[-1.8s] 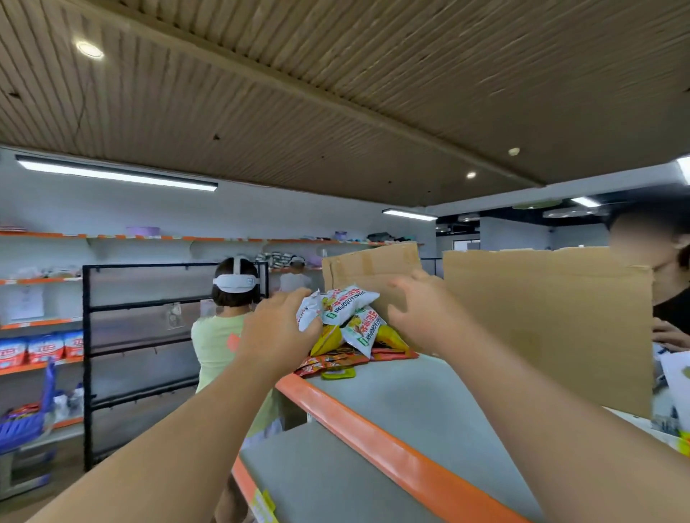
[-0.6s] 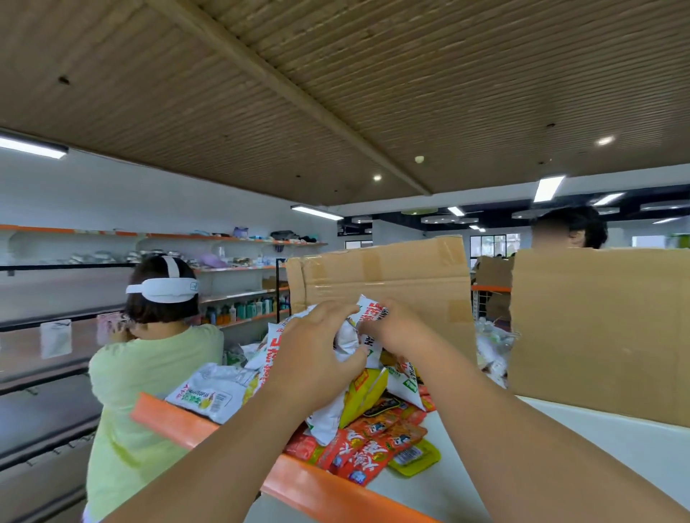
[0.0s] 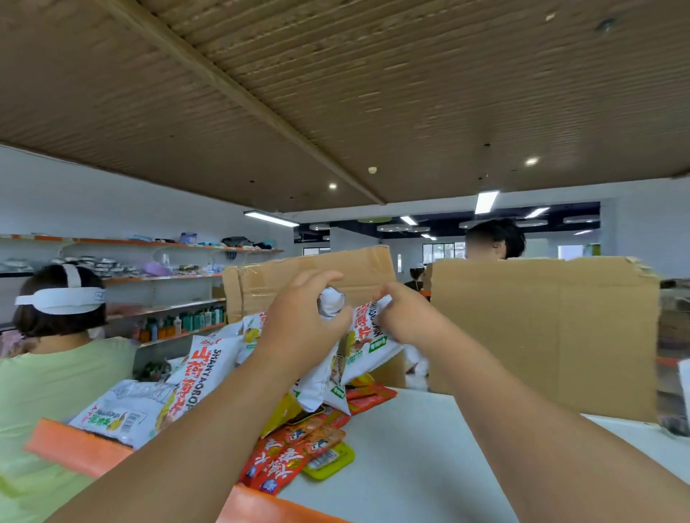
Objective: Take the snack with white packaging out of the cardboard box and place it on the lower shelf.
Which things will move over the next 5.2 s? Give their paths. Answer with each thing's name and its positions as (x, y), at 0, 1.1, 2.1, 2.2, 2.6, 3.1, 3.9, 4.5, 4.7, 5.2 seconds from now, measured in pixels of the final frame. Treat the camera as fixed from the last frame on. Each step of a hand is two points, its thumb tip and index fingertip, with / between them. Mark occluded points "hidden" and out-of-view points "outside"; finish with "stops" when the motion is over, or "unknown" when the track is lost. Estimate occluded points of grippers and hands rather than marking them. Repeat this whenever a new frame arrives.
white snack bag: (321, 367) (477, 428) (504, 455) (507, 463) (515, 476) outside hidden hidden hidden hidden
white snack bag: (369, 340) (587, 454) (648, 487) (660, 499) outside hidden hidden hidden hidden hidden
left hand: (348, 306)/(345, 276) (525, 415)/(513, 405) (536, 453)/(534, 414) (533, 457)/(527, 424) (548, 465)/(543, 454) outside unknown
right hand: (382, 320)/(373, 303) (557, 443)/(545, 400) (627, 495)/(592, 429) outside/(597, 439) outside/(675, 470) outside unknown

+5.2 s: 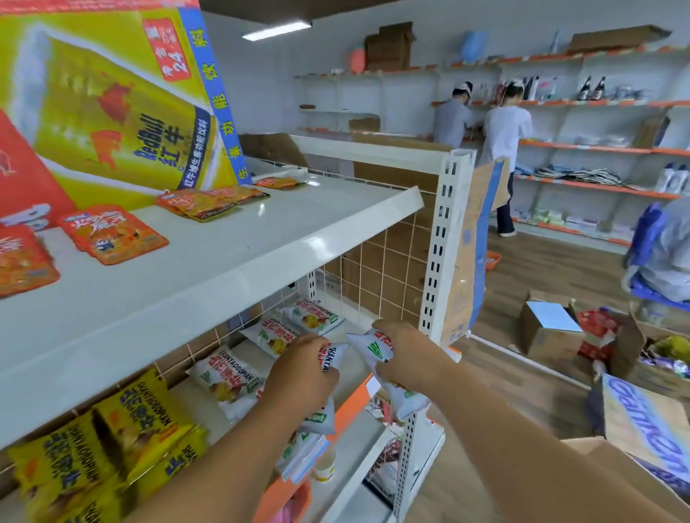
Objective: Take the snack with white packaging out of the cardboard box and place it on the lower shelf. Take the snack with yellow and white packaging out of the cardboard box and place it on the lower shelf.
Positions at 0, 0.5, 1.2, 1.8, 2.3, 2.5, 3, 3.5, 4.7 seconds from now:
white snack bag: (322, 388) (328, 376) (324, 372) (325, 371) (328, 371) (326, 375) (332, 370) (332, 370) hidden
white snack bag: (389, 373) (364, 343) (356, 346) (356, 345) (359, 344) (361, 344) (364, 342) (364, 342) hidden
left hand: (330, 365)/(329, 343) (320, 347)/(309, 343) (327, 345)/(301, 339) (342, 349)/(316, 336) (348, 349)/(318, 336) (347, 356)/(321, 346) (345, 357)/(321, 342) (197, 514)/(144, 479) unknown
right hand: (382, 371)/(373, 330) (353, 340)/(343, 316) (340, 347)/(329, 321) (337, 351)/(329, 319) (338, 353)/(331, 318) (342, 356)/(335, 318) (350, 354)/(344, 326) (254, 448)/(247, 416) unknown

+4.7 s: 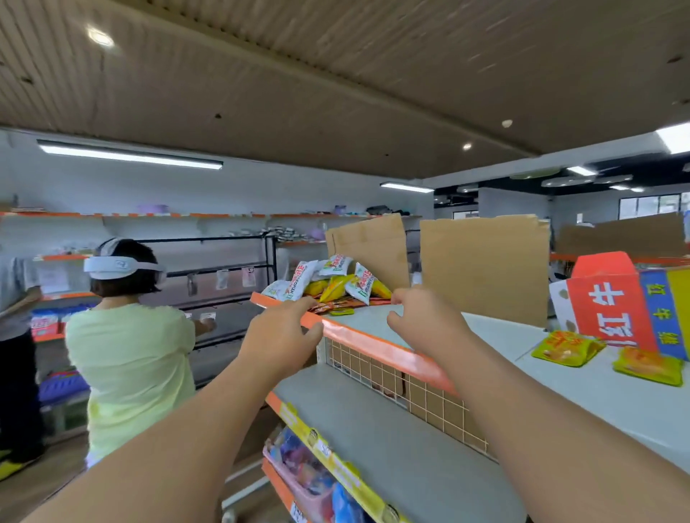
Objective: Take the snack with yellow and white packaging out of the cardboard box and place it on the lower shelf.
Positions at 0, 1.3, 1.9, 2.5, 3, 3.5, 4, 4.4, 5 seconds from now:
yellow snack bag: (336, 287) (340, 288) (369, 265) (404, 311) (416, 313) (415, 312) (416, 313) (421, 315) (424, 318)
white snack bag: (362, 284) (352, 271) (394, 271) (451, 314) (450, 319) (466, 322) (470, 324) (471, 331) (456, 323)
left hand: (318, 320)/(317, 300) (340, 297)/(342, 280) (367, 272)/(371, 259) (414, 279)/(418, 277) (418, 301)/(422, 295) (410, 311)/(421, 291) (415, 309)/(425, 290) (419, 321)/(432, 296) (417, 321)/(438, 300)
right hand: (394, 311)/(392, 304) (345, 296)/(345, 283) (393, 275)/(390, 273) (452, 292)/(465, 278) (441, 316)/(444, 323) (459, 320)/(468, 316) (463, 321)/(467, 316) (453, 328)/(455, 307) (449, 334)/(444, 314)

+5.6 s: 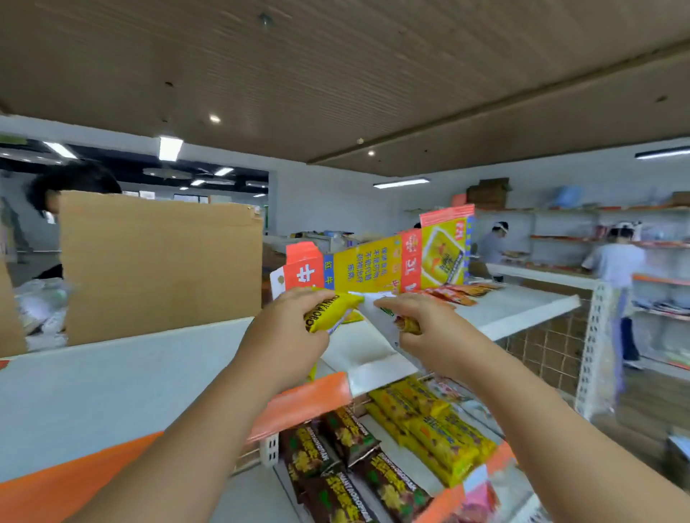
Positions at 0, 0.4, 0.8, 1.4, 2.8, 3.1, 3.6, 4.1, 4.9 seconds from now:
yellow snack bag: (326, 321) (530, 366) (582, 422) (504, 412) (477, 420) (474, 424) stops
white snack bag: (392, 324) (583, 374) (640, 429) (557, 432) (506, 404) (500, 402) (488, 396) (451, 388) (448, 385)
left hand: (320, 333)/(338, 291) (516, 378)/(530, 339) (570, 435)/(571, 401) (505, 421)/(496, 398) (487, 416)/(458, 408) (488, 420)/(459, 414) (488, 420)/(454, 405) (486, 425)/(454, 410) (486, 421)/(454, 402)
right hand: (407, 332)/(373, 300) (605, 377)/(558, 351) (648, 427)/(626, 414) (570, 443)/(544, 420) (513, 406)/(492, 394) (505, 407)/(486, 393) (494, 405)/(476, 388) (449, 391)/(439, 377) (446, 389)/(438, 371)

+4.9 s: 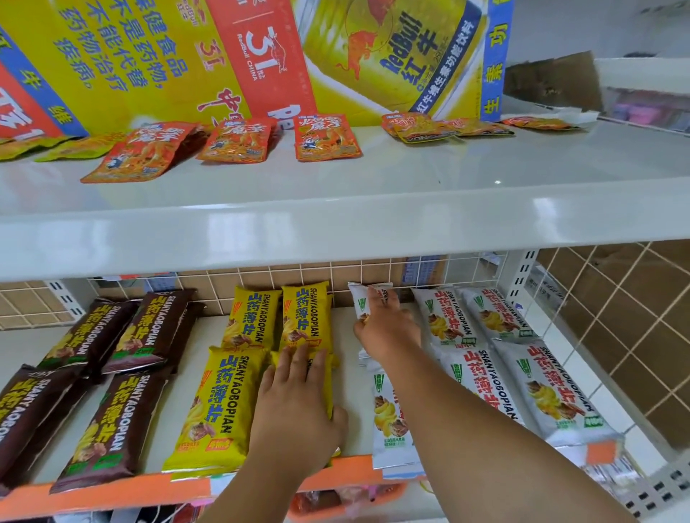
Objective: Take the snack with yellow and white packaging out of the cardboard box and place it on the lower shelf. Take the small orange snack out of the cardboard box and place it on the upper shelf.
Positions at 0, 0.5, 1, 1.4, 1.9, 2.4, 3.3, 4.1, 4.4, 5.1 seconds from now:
white snack bag: (374, 313) (379, 312) (394, 325) (394, 325) hidden hidden hidden hidden hidden hidden
left hand: (338, 402)/(321, 346) (339, 401)/(318, 349) (320, 411)/(289, 347) outside unknown
right hand: (362, 317)/(374, 286) (357, 321)/(380, 285) (337, 394)/(336, 349) outside unknown

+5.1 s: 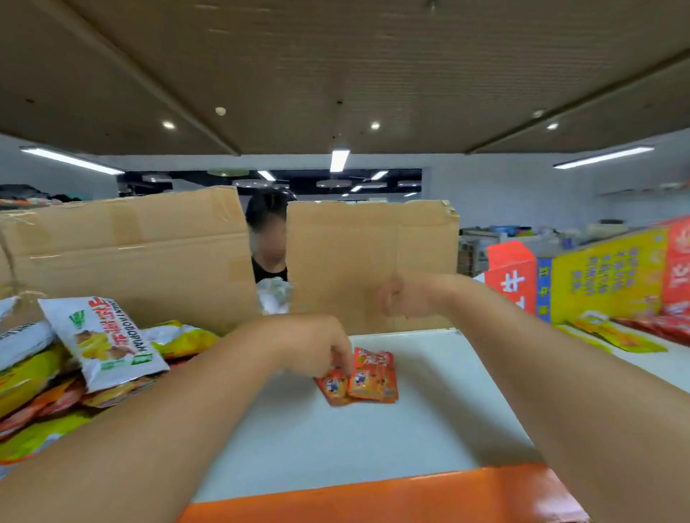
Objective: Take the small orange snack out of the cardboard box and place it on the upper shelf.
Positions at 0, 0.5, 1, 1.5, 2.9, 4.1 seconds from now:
small orange snack packet: (335, 385) (317, 382) (292, 378) (296, 373) (592, 287) outside
small orange snack packet: (373, 376) (378, 378) (391, 361) (393, 358) outside outside
left hand: (320, 354)/(350, 372) (344, 365)/(343, 366) (322, 374)/(326, 348) (323, 380)/(326, 356) (615, 301)/(627, 267) outside
right hand: (389, 307)/(387, 312) (372, 361)/(358, 364) (369, 359)/(374, 354) (378, 370)/(374, 364) outside outside

